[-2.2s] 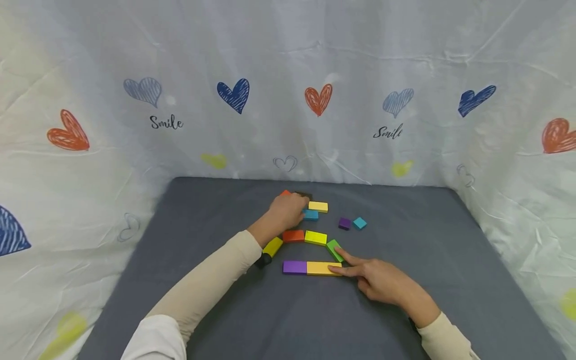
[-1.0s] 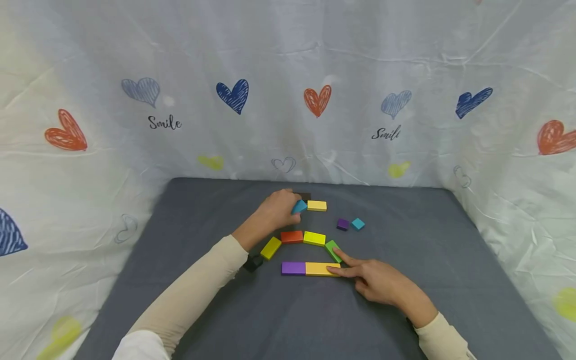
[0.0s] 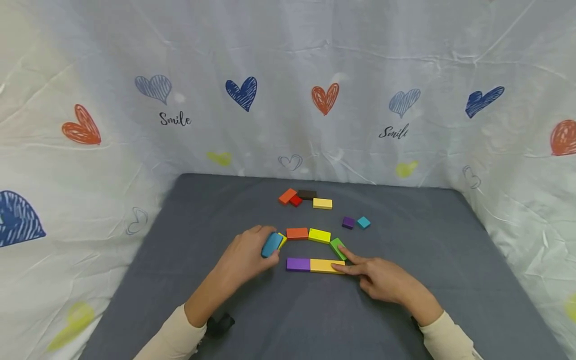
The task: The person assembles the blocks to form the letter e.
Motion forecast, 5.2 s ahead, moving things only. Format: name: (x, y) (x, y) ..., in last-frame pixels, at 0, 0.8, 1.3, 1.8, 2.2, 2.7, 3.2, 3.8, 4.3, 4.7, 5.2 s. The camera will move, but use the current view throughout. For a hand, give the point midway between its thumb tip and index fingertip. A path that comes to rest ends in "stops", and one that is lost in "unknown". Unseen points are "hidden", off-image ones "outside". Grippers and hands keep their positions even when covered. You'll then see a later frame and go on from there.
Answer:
blue rectangular block: (272, 245) (265, 283) (265, 280) (269, 273) (270, 269) (271, 267) (271, 267) (275, 272) stops
left hand: (275, 243) (264, 287) (267, 296) (271, 288) (272, 284) (272, 283) (273, 281) (288, 246) (319, 220) (341, 217) (349, 221)

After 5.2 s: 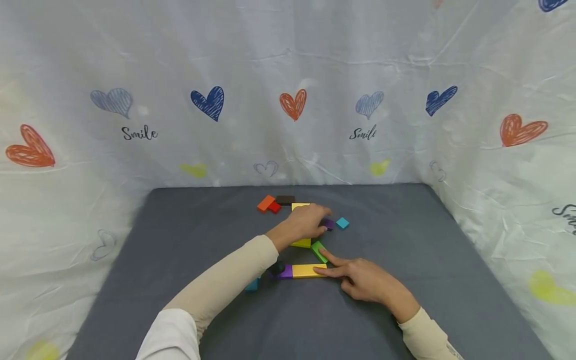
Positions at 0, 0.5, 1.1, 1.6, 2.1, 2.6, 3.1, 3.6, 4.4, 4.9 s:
small dark purple square block: (328, 224) (329, 225) (314, 218) (297, 225) (279, 247) (266, 265) (263, 270) stops
left hand: (327, 223) (328, 224) (313, 219) (295, 228) (279, 250) (266, 267) (262, 272) (262, 273) (247, 274) (246, 288)

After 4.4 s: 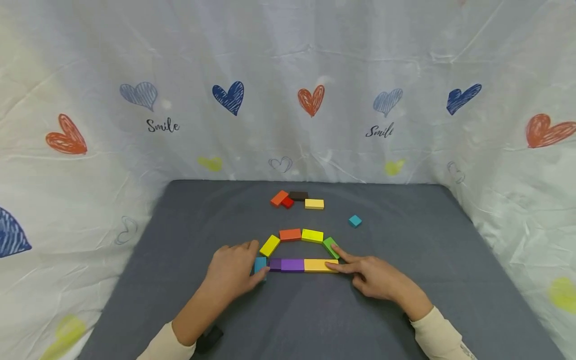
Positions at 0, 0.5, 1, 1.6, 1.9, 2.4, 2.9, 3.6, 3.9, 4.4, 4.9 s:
orange-red rectangular block: (279, 198) (279, 198) (279, 198) (279, 198) (279, 198) (280, 197) (275, 199) (242, 229) (255, 273) (262, 320) (264, 312)
left hand: (260, 265) (259, 278) (260, 275) (261, 218) (272, 200) (279, 197) (276, 200) (241, 233) (256, 276) (265, 330) (264, 334)

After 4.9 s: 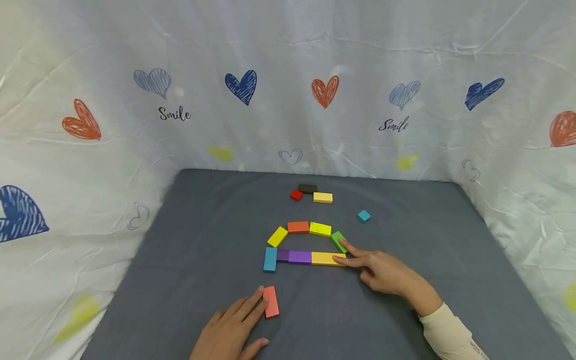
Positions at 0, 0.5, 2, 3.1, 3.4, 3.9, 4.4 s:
orange-red rectangular block: (271, 302) (273, 291) stops
left hand: (270, 323) (270, 312) (266, 275) (314, 193) (323, 199) (323, 204) (315, 204)

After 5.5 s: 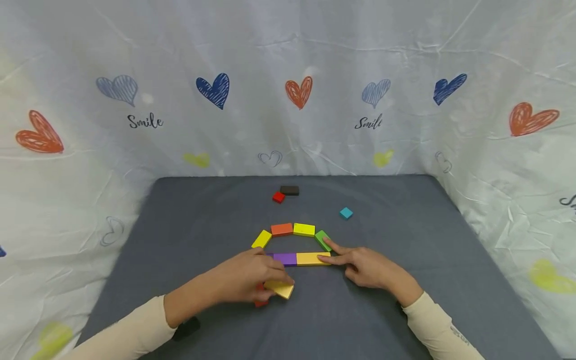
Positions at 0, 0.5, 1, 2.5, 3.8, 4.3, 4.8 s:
pale yellow rectangular block: (280, 288) (278, 318) stops
left hand: (281, 290) (281, 322) (272, 321) (269, 320) (283, 208) (293, 182) (292, 188)

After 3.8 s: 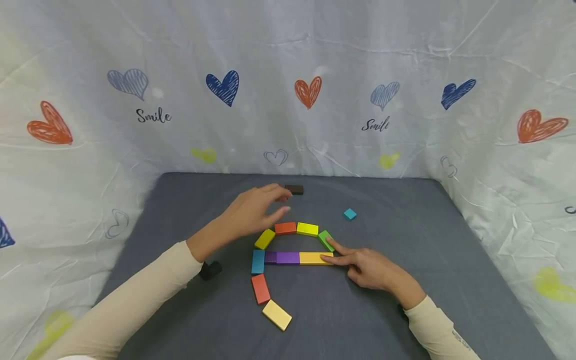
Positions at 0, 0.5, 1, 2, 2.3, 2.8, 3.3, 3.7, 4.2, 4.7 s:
black rectangular block: hidden (299, 190) (296, 189) (309, 194) (308, 200) (303, 231) (311, 296) (308, 320) (307, 326) (306, 325)
left hand: (288, 207) (298, 181) (296, 188) (307, 194) (306, 203) (299, 234) (307, 297) (307, 322) (305, 330) (302, 330)

